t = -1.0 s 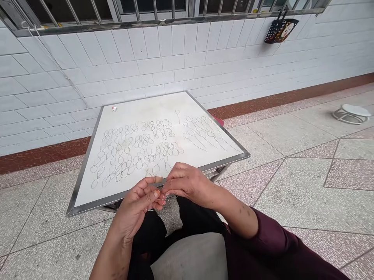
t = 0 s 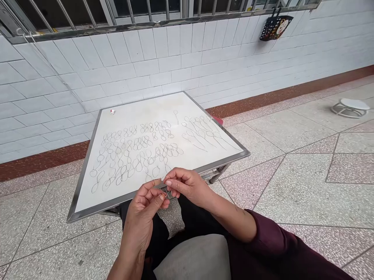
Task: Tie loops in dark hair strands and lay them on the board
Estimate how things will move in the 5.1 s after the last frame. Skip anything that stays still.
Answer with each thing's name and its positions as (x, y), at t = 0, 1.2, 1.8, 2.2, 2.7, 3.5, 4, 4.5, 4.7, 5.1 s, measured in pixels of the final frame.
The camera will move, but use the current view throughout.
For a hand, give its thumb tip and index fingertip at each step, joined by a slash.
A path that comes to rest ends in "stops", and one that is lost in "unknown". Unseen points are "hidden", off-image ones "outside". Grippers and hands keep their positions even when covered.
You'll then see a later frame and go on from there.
thin dark hair strand: (167, 192) (160, 190) (153, 193) (149, 199) (150, 192) (151, 188) (148, 190) stops
left hand: (166, 192)/(162, 181) (158, 186)/(151, 179) (144, 184)/(132, 179) (138, 181)/(125, 176) (142, 175)/(127, 169) (148, 176)/(133, 169) (146, 176)/(132, 170) (146, 176)/(132, 171) (145, 176)/(130, 170) (141, 176)/(127, 170)
right hand: (164, 183)/(164, 184) (159, 197)/(159, 188) (157, 194)/(160, 187) (158, 200)/(163, 201) (157, 205)/(157, 208) (155, 196)/(151, 195) (154, 199)/(145, 199) (152, 201)/(149, 203) (150, 203)/(151, 206) (151, 205)/(148, 208)

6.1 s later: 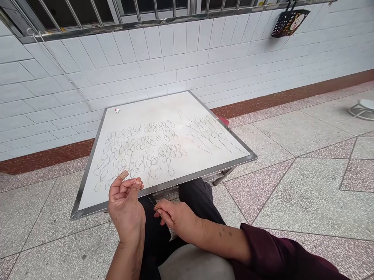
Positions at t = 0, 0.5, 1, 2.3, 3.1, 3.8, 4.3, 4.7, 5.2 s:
thin dark hair strand: (150, 199) (152, 200) (155, 199) (166, 193) (169, 196) (172, 198) (177, 196) (182, 197) (176, 196)
left hand: (139, 179)/(126, 173) (146, 180)/(133, 172) (152, 181)/(140, 172) (165, 191)/(159, 180) (168, 197)/(170, 189) (173, 200)/(165, 183) (177, 205)/(168, 187) (182, 211)/(175, 196) (168, 198)/(166, 188)
right hand: (161, 214)/(153, 214) (164, 200)/(158, 207) (157, 211)/(159, 209) (166, 192)/(166, 192) (169, 185)/(172, 188) (168, 187)/(173, 189) (175, 179)/(178, 183) (181, 174)/(184, 178) (173, 183)/(177, 185)

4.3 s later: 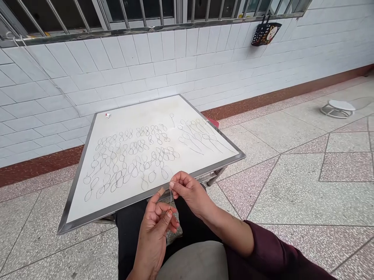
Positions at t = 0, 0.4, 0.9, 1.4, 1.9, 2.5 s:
thin dark hair strand: (171, 199) (177, 200) (170, 199) (167, 210) (173, 201) (161, 198)
left hand: (172, 208)/(162, 191) (177, 214)/(170, 199) (162, 202)/(161, 192) (171, 208)/(165, 193) (177, 215)/(174, 201) (161, 204)/(153, 194)
right hand: (168, 182)/(172, 186) (174, 176)/(178, 180) (167, 187)/(171, 188) (163, 188)/(169, 191) (168, 183)/(172, 186) (163, 194)/(167, 192)

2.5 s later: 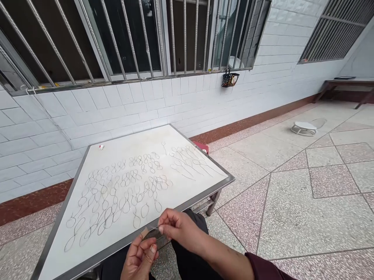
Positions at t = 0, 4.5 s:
thin dark hair strand: (155, 236) (167, 146)
left hand: (155, 243)/(147, 232) (127, 217)/(127, 212)
right hand: (157, 230)/(162, 227) (169, 189)/(167, 188)

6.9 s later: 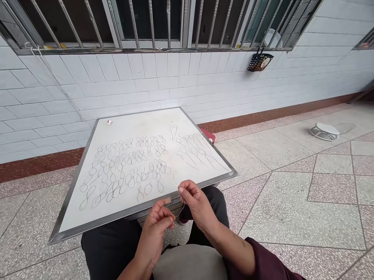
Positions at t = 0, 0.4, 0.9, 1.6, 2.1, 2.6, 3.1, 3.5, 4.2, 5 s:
thin dark hair strand: (181, 210) (167, 203) (163, 208) (162, 209) (160, 210) (153, 208) (147, 209) (147, 207) (154, 208) (162, 210)
left hand: (174, 215)/(173, 200) (167, 206)/(160, 195) (163, 202)/(159, 194) (162, 203)/(160, 194) (156, 200)/(151, 192) (147, 201)/(139, 192) (134, 199)/(126, 192) (120, 198)/(112, 194) (153, 206)/(143, 189) (160, 209)/(155, 196)
right hand: (179, 187)/(180, 190) (167, 199)/(168, 201) (162, 206)/(164, 205) (163, 205)/(162, 205) (163, 210)/(155, 211) (165, 216)/(154, 211) (165, 217)/(159, 217) (175, 212)/(174, 219) (154, 203)/(153, 201) (160, 202)/(159, 197)

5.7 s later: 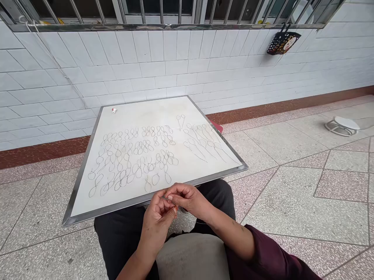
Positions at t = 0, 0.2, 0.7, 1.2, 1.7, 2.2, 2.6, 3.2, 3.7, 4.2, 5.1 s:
thin dark hair strand: (174, 205) (171, 206) (175, 204) (173, 201) (174, 201) (167, 202) (162, 200) (165, 198) (172, 200) stops
left hand: (178, 206)/(174, 192) (177, 204)/(173, 191) (178, 205)/(173, 191) (171, 201)/(163, 188) (171, 202)/(165, 190) (162, 198)/(154, 186) (160, 195)/(152, 185) (164, 196)/(156, 185) (171, 200)/(164, 185) (172, 201)/(165, 185) (169, 199)/(162, 186)
right hand: (168, 197)/(167, 200) (167, 202)/(166, 204) (170, 198)/(168, 200) (171, 195)/(168, 197) (173, 193)/(170, 198) (165, 208)/(167, 197) (163, 203)/(166, 204) (167, 199)/(167, 197) (171, 192)/(167, 192) (175, 190)/(167, 190) (171, 192)/(168, 184)

